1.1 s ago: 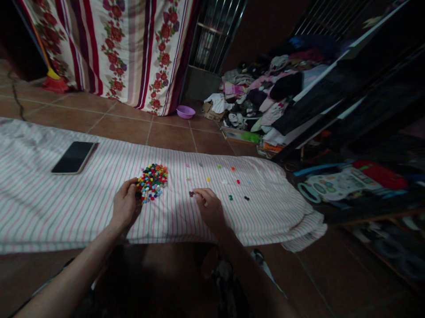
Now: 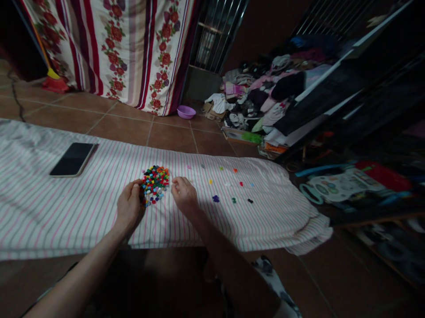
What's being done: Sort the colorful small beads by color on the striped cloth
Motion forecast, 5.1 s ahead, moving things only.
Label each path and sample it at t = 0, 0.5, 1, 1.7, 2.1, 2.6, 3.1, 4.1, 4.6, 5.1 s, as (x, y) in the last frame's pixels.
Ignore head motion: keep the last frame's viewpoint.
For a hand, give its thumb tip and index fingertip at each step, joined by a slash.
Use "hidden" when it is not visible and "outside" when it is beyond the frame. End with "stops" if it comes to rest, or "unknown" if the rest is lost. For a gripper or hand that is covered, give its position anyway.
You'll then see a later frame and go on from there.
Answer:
beige bead: (172, 182) (192, 177) (190, 179) hidden hidden hidden hidden hidden hidden hidden
beige bead: hidden hidden hidden hidden hidden (162, 187) (165, 186) (192, 181) (192, 180) hidden
right hand: (173, 186)/(169, 185) (196, 177)/(190, 176) (193, 179)/(187, 178) (192, 178)/(187, 176) (170, 189)/(164, 188) (164, 190)/(161, 190) (166, 189)/(163, 190) (197, 182)/(193, 182) (195, 182)/(192, 181) (189, 181)/(184, 179)

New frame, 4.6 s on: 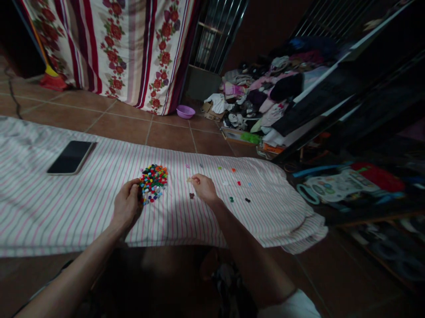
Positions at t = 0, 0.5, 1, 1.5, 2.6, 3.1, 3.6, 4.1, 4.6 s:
gray bead: hidden hidden (162, 186) (167, 181) (205, 164) (203, 165) (202, 165) hidden hidden
left hand: (136, 185)/(140, 182) (137, 185)/(141, 182) (136, 185)/(140, 182) (136, 186)/(140, 182) (139, 177)/(142, 174) (136, 177)/(139, 175) (134, 178)/(137, 175) stops
right hand: (193, 181)/(190, 180) (187, 180)/(182, 178) (164, 189)/(161, 188) (171, 186)/(166, 184) (208, 166)/(204, 165) (206, 165)/(201, 165) (207, 166)/(202, 165) (192, 168)/(186, 168) (163, 189)/(157, 192)

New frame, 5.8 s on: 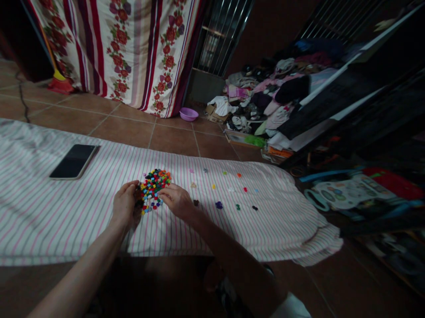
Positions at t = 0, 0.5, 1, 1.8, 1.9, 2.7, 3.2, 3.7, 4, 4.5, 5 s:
gray bead: (157, 194) (174, 181) (205, 171) (207, 170) (207, 170) hidden hidden hidden hidden hidden hidden
lime green bead: hidden hidden hidden hidden hidden hidden (161, 176) (174, 173) (194, 171) (226, 174) (226, 173)
right hand: (159, 196)/(156, 197) (176, 184)/(172, 185) (208, 172)/(204, 172) (211, 171)/(207, 169) (211, 171)/(206, 169) (171, 176)/(165, 174) (165, 178)/(161, 179) (177, 177)/(174, 174) (196, 174)/(193, 172) (229, 176)/(225, 174) (230, 177)/(226, 175)

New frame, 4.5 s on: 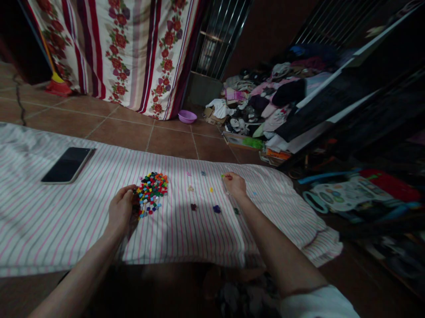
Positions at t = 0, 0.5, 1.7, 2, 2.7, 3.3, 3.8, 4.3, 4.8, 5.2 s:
beige bead: hidden hidden hidden hidden hidden (153, 185) (153, 184) (152, 183) (148, 191) (182, 178)
right hand: (226, 179)/(223, 177) (228, 180)/(224, 178) (182, 180)/(176, 181) (165, 185)/(159, 184) (159, 188)/(154, 187) (156, 187)/(153, 187) (155, 187)/(152, 185) (152, 185)/(151, 186) (148, 193)/(148, 192) (182, 182)/(180, 180)

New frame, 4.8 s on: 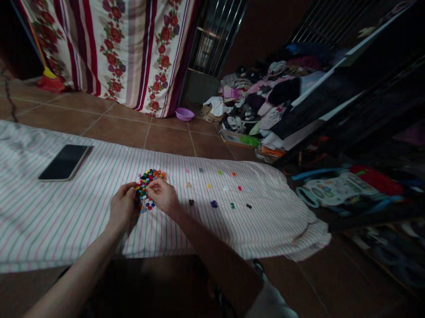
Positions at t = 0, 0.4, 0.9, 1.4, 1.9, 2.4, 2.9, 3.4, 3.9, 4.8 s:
beige bead: (147, 187) (181, 174) (190, 183) hidden hidden hidden hidden hidden hidden hidden
yellow bead: hidden hidden hidden hidden hidden hidden hidden (145, 186) (154, 185) (210, 186)
right hand: (147, 189)/(148, 189) (181, 178)/(179, 176) (195, 185)/(190, 184) (190, 184)/(184, 181) (167, 198)/(157, 194) (155, 188)/(150, 185) (150, 185)/(149, 185) (150, 185)/(149, 186) (158, 187)/(153, 185) (215, 188)/(212, 187)

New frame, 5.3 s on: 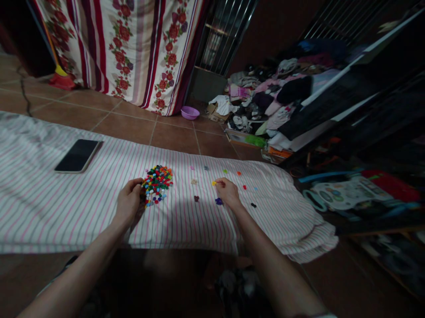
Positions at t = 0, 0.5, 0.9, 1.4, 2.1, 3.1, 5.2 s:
beige bead: hidden hidden hidden hidden (150, 178) (180, 180) (195, 181)
right hand: (219, 185)/(214, 183) (220, 184)/(215, 183) (209, 180)/(204, 178) (154, 184)/(150, 184) (150, 182)/(151, 184) (181, 183)/(179, 183) (200, 180)/(195, 179)

